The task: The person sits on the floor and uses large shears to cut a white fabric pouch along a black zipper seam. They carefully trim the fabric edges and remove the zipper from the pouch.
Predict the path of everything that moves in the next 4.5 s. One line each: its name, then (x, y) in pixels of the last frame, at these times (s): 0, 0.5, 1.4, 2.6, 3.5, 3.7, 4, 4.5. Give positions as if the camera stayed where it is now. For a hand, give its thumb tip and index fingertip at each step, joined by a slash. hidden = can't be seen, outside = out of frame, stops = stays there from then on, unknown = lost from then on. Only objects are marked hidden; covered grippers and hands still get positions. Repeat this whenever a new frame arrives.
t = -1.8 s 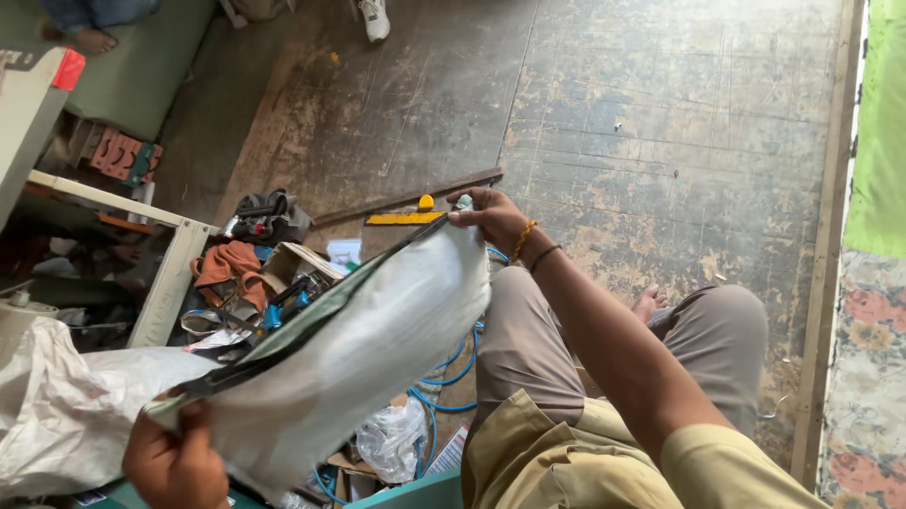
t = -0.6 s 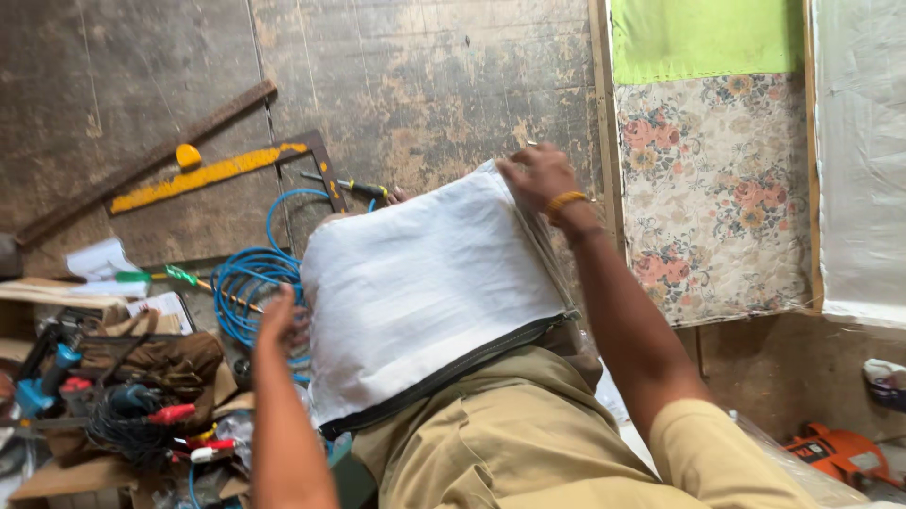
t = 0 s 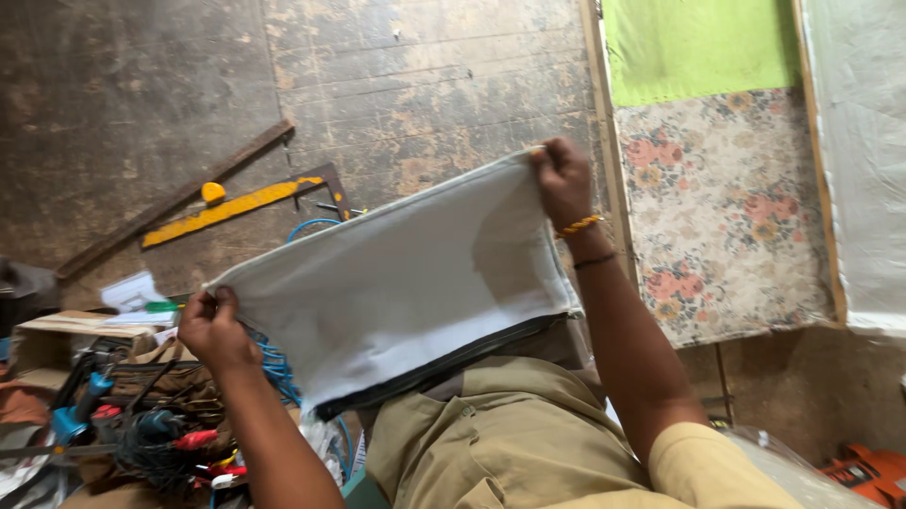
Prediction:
white fabric pouch with black zipper: (403, 280) (397, 211) (439, 270) (430, 315) (458, 288) (454, 279) (413, 288) (407, 295)
left hand: (226, 285)/(224, 286) (141, 276)/(125, 279) (334, 398)/(326, 393) (328, 458)/(329, 440) (263, 311)/(254, 309) (305, 298)/(299, 296) (455, 301)/(455, 292) (487, 315)/(484, 303)
right hand: (534, 151)/(533, 153) (639, 87)/(636, 84) (594, 283)/(598, 275) (600, 336)/(587, 317) (578, 206)/(578, 194) (570, 252)/(573, 244) (543, 298)/(547, 290) (525, 322)/(527, 316)

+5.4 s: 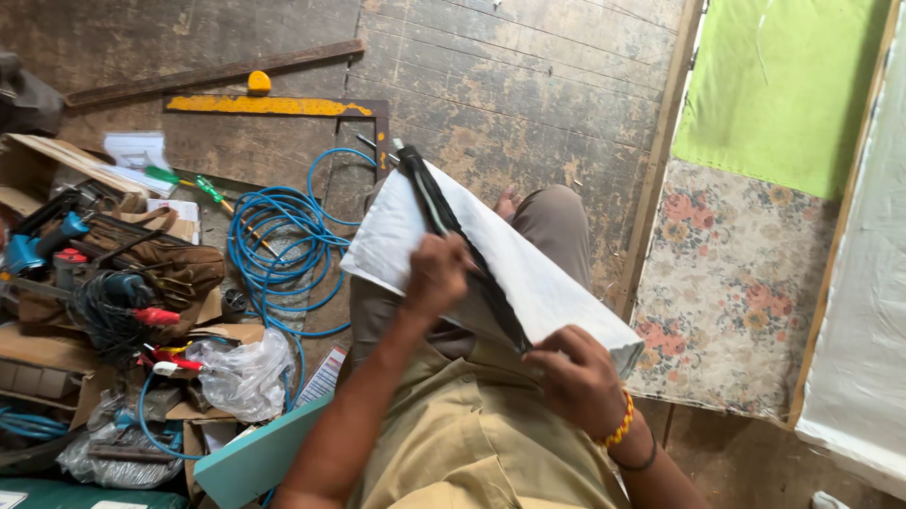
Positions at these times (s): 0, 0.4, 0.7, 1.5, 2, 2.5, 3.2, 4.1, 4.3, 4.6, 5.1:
white fabric pouch with black zipper: (488, 269) (490, 281) (485, 285) (490, 281) (500, 258) (525, 248) (500, 239) (483, 254) (478, 259) (485, 244) (499, 242)
left hand: (461, 258)/(462, 257) (373, 181)/(366, 180) (320, 204)/(303, 211) (337, 314)/(322, 330) (472, 328)/(460, 345) (507, 345)/(485, 317) (503, 335)/(509, 320) (493, 328)/(496, 318) (493, 338)/(499, 322) (489, 351)/(495, 322) (488, 340)/(497, 321)
right hand: (544, 368)/(529, 359) (574, 425)/(567, 423) (658, 353)/(672, 347) (615, 254)/(628, 247) (483, 322)/(475, 300) (514, 297)/(520, 286) (521, 268)/(518, 273) (509, 289)/(516, 284) (518, 302)/(522, 299) (516, 300)/(516, 300) (514, 326)/(520, 317)

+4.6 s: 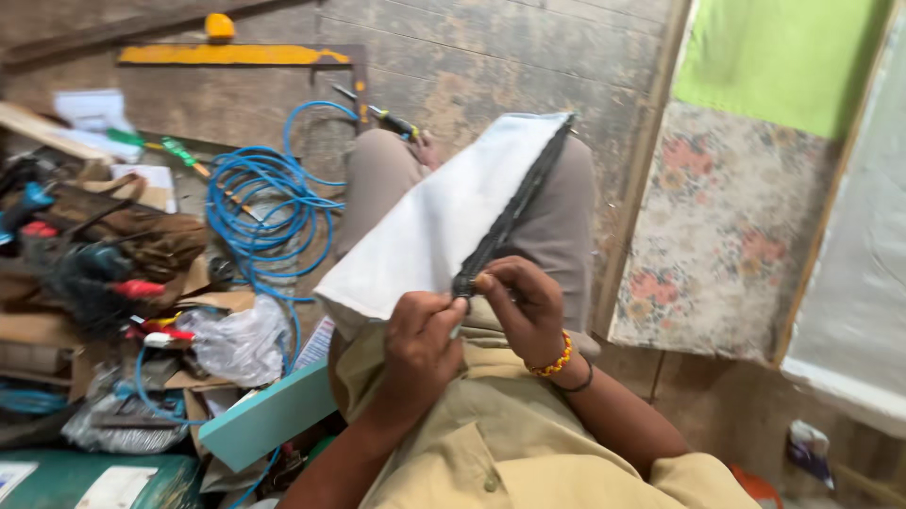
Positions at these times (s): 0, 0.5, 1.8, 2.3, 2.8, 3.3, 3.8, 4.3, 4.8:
white fabric pouch with black zipper: (453, 219) (467, 217) (467, 217) (470, 209) (466, 223) (458, 229) (396, 264) (383, 182) (246, 181)
left hand: (455, 331)/(461, 302) (454, 320)/(463, 301) (498, 320)/(504, 304) (500, 307)/(504, 302) (505, 293)/(511, 288) (490, 324)/(493, 318) (455, 279)/(440, 266) (413, 210)/(398, 202) (343, 234)/(334, 233)
right hand: (485, 279)/(485, 279) (481, 306)/(487, 297) (515, 245)/(519, 241) (518, 235)/(527, 230) (516, 257)/(513, 246) (533, 191)/(545, 193) (476, 272)/(462, 251) (421, 195)/(407, 183) (275, 202)/(273, 208)

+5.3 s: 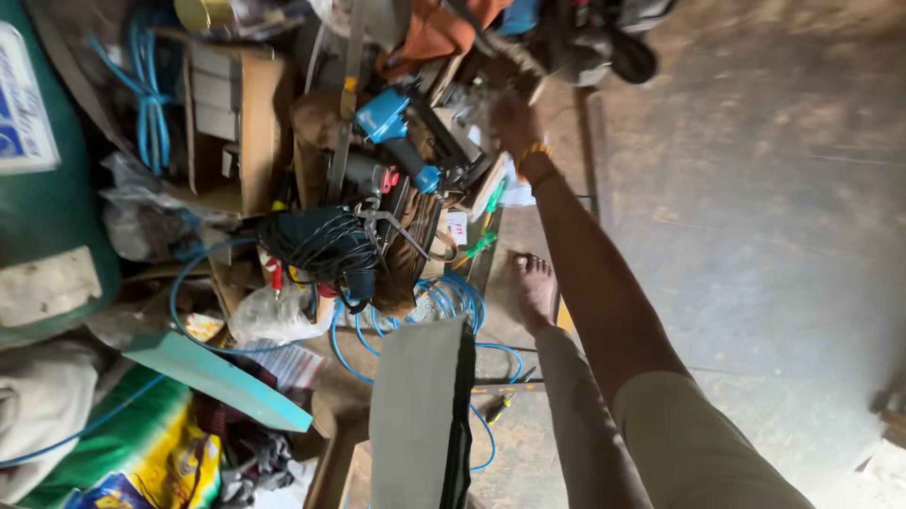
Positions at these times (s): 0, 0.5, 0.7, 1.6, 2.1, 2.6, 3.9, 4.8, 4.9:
white fabric pouch with black zipper: (508, 445) (485, 447) (471, 452) outside outside outside outside outside outside
large brass-handled shears: hidden hidden (603, 53) outside outside hidden outside hidden outside
right hand: (484, 87)/(488, 106) (585, 55)/(586, 62) (621, 68)/(625, 69) outside outside unknown

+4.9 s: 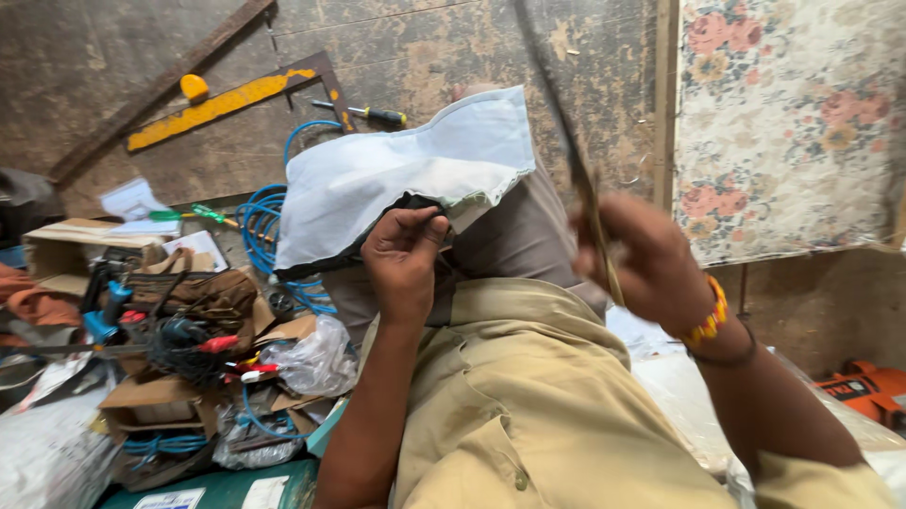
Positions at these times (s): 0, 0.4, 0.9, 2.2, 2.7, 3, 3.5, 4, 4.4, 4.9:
white fabric pouch with black zipper: (403, 177) (392, 180) (355, 210) (362, 204) (362, 202) (356, 205) (353, 208) (360, 202) stops
large brass-handled shears: (578, 170) (567, 323) (573, 322) (591, 336) (588, 338) (590, 338) (602, 325) (555, 347) (563, 333) (440, 200)
left hand: (440, 221)/(430, 215) (442, 251)/(421, 244) (441, 252)/(433, 227) (467, 252)/(460, 218) (468, 258)/(398, 185) (461, 262)/(411, 203) (451, 284)/(422, 249) (422, 275)/(415, 251) (424, 271)/(416, 266) (433, 297)/(420, 287)
right hand: (572, 266)/(578, 239) (611, 396)/(614, 379) (622, 401)/(621, 383) (643, 394)/(642, 404) (645, 399)/(636, 410) (646, 393)/(642, 403) (636, 400)/(653, 400) (601, 402)/(627, 412) (606, 395)/(627, 407) (452, 292)/(459, 272)

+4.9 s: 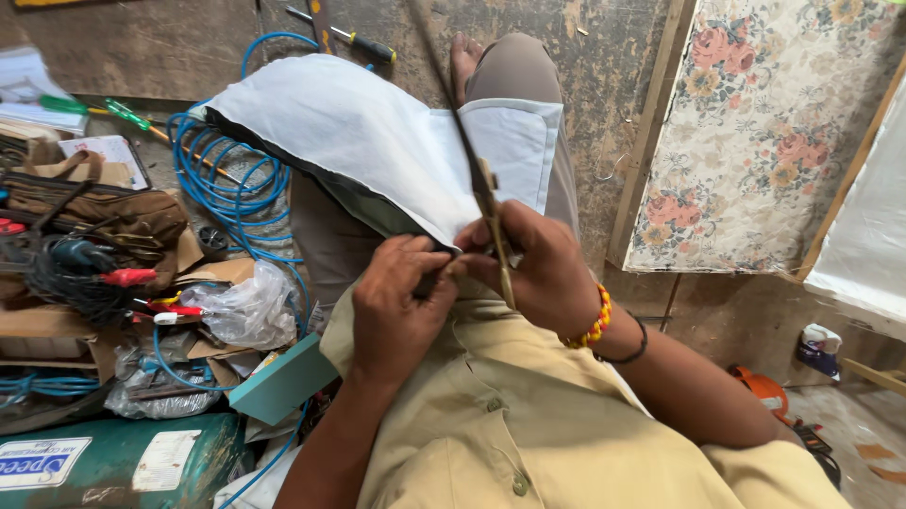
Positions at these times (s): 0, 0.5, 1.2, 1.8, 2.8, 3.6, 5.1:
white fabric pouch with black zipper: (382, 148) (372, 139) (386, 121) (424, 108) (422, 102) (433, 103) (443, 106)
large brass-handled shears: (474, 163) (471, 166) (526, 146) (621, 152) (699, 269) (712, 266) (712, 245)
left hand: (448, 271)/(437, 258) (434, 265)/(413, 271) (444, 241)/(444, 246) (538, 209)/(533, 215) (551, 201)/(544, 212) (553, 200)/(544, 209) (542, 201)/(534, 208)
right hand: (468, 269)/(480, 248) (439, 266)/(454, 248) (476, 242)/(491, 223) (565, 218)/(577, 208) (728, 307)/(795, 313) (762, 301)/(813, 298) (708, 297)/(740, 295)

